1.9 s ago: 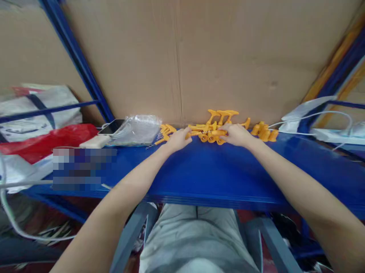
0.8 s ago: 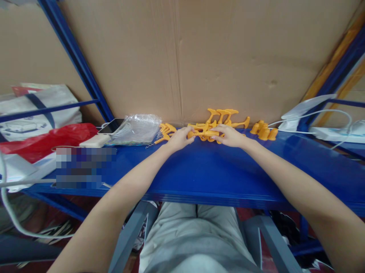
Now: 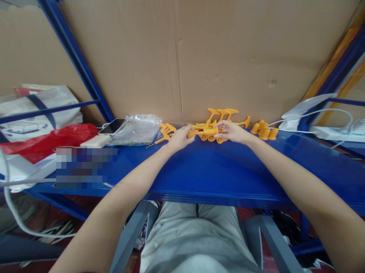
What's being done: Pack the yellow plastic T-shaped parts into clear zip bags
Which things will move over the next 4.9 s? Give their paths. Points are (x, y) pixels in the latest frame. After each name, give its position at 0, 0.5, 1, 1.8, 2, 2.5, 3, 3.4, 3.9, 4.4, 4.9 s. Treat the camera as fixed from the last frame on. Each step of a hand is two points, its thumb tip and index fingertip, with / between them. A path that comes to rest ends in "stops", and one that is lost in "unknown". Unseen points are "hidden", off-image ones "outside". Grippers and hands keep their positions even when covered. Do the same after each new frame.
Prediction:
right hand: (213, 136)/(213, 128) (211, 127)/(215, 136) (212, 123)/(214, 136) (212, 121)/(214, 136) (209, 130)/(210, 132) (209, 129)/(212, 139) (210, 136)/(208, 127) (210, 136)/(210, 132) (209, 135)/(209, 137) (208, 135)/(209, 138) (209, 139)/(208, 138)

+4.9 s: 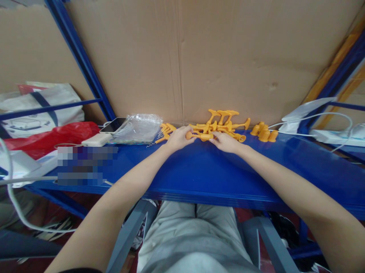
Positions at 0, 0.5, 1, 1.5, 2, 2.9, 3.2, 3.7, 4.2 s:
yellow T-handle corkscrew: (191, 136) (191, 136) (191, 134) (198, 138) (198, 145) (201, 144) (199, 113) (198, 108) (193, 115)
yellow plastic sleeve: (207, 136) (208, 136) (209, 134) (209, 142) (210, 147) (221, 151) (205, 129) (189, 121) (188, 124)
left hand: (194, 137)/(192, 134) (195, 137)/(192, 134) (196, 135)/(192, 132) (202, 140)/(204, 133) (183, 140)/(182, 137) stops
right hand: (209, 139)/(208, 139) (208, 139)/(209, 139) (207, 137)/(207, 129) (204, 143)/(205, 143) (205, 147)/(206, 147) (209, 147)/(211, 149) (201, 121)/(204, 123) (193, 115)/(193, 116) (191, 120)/(190, 123)

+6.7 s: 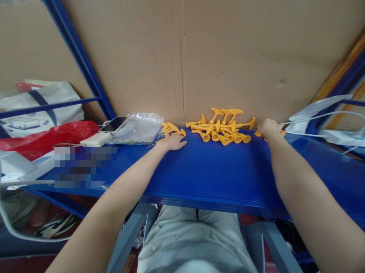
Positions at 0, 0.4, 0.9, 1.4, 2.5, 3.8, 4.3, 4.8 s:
yellow T-handle corkscrew: hidden hidden hidden hidden (187, 143) (184, 133) (187, 134) (187, 135)
yellow plastic sleeve: hidden hidden hidden hidden hidden (253, 130) (233, 122) (216, 131)
left hand: (186, 141)/(185, 137) (184, 139)/(184, 138) (171, 137)/(176, 132) (172, 127)/(180, 121) (190, 141)/(183, 144) (186, 135)/(183, 130) (189, 138)/(187, 132) (188, 138)/(186, 132)
right hand: (259, 125)/(261, 126) (259, 127)/(259, 130) (259, 127)/(261, 130) (260, 126)/(260, 129) (259, 127)/(260, 129) (249, 132)/(254, 132) (235, 125)/(231, 119) (217, 133)/(212, 129)

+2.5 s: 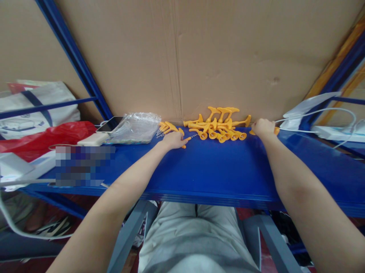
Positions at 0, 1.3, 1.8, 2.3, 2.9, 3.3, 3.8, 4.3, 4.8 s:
yellow T-handle corkscrew: (185, 142) (182, 132) (185, 133) stops
yellow plastic sleeve: hidden (249, 127) (229, 120) (213, 129) (207, 131) stops
left hand: (188, 139)/(181, 142) (184, 134)/(181, 129) (186, 136)/(185, 130) (186, 136)/(184, 131) (189, 135)/(189, 131) stops
right hand: (254, 124)/(256, 126) (246, 130)/(250, 129) (231, 123)/(227, 118) (214, 131)/(209, 127) (207, 133)/(202, 130) (207, 132)/(202, 129) (205, 133)/(201, 129) (208, 130)/(207, 126) (207, 132)/(209, 129)

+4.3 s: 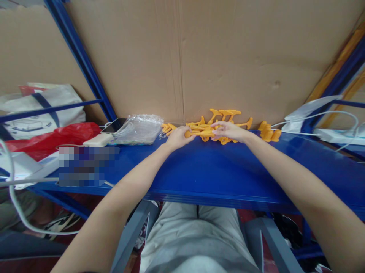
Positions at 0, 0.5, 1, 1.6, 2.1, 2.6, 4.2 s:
left hand: (194, 135)/(191, 134) (194, 136)/(190, 134) (194, 135)/(190, 132) (195, 134)/(190, 132) (194, 134)/(191, 132) (194, 134)/(191, 132) (179, 137)/(180, 134)
right hand: (210, 132)/(209, 128) (209, 134)/(211, 131) (206, 128)/(210, 131) (207, 129)/(209, 132) (208, 126)/(211, 135) (207, 127)/(211, 135) unknown

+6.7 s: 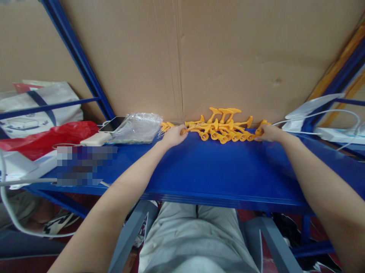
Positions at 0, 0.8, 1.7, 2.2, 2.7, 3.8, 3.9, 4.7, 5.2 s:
yellow T-handle corkscrew: (184, 130) (193, 135) (192, 133) (195, 134) stops
yellow plastic sleeve: (259, 133) (221, 132) (223, 132) (216, 133) stops
left hand: (187, 133)/(186, 130) (193, 137)/(195, 132) (191, 136)/(193, 132) (196, 136)/(198, 133) (196, 137)/(197, 134) (198, 136)/(196, 133) stops
right hand: (255, 138)/(258, 134) (222, 133)/(216, 129) (224, 135)/(219, 130) (217, 136)/(210, 130) (216, 137)/(209, 131) (217, 137)/(217, 132) (216, 134)/(219, 134) (217, 132)/(219, 135) (219, 134)/(221, 138)

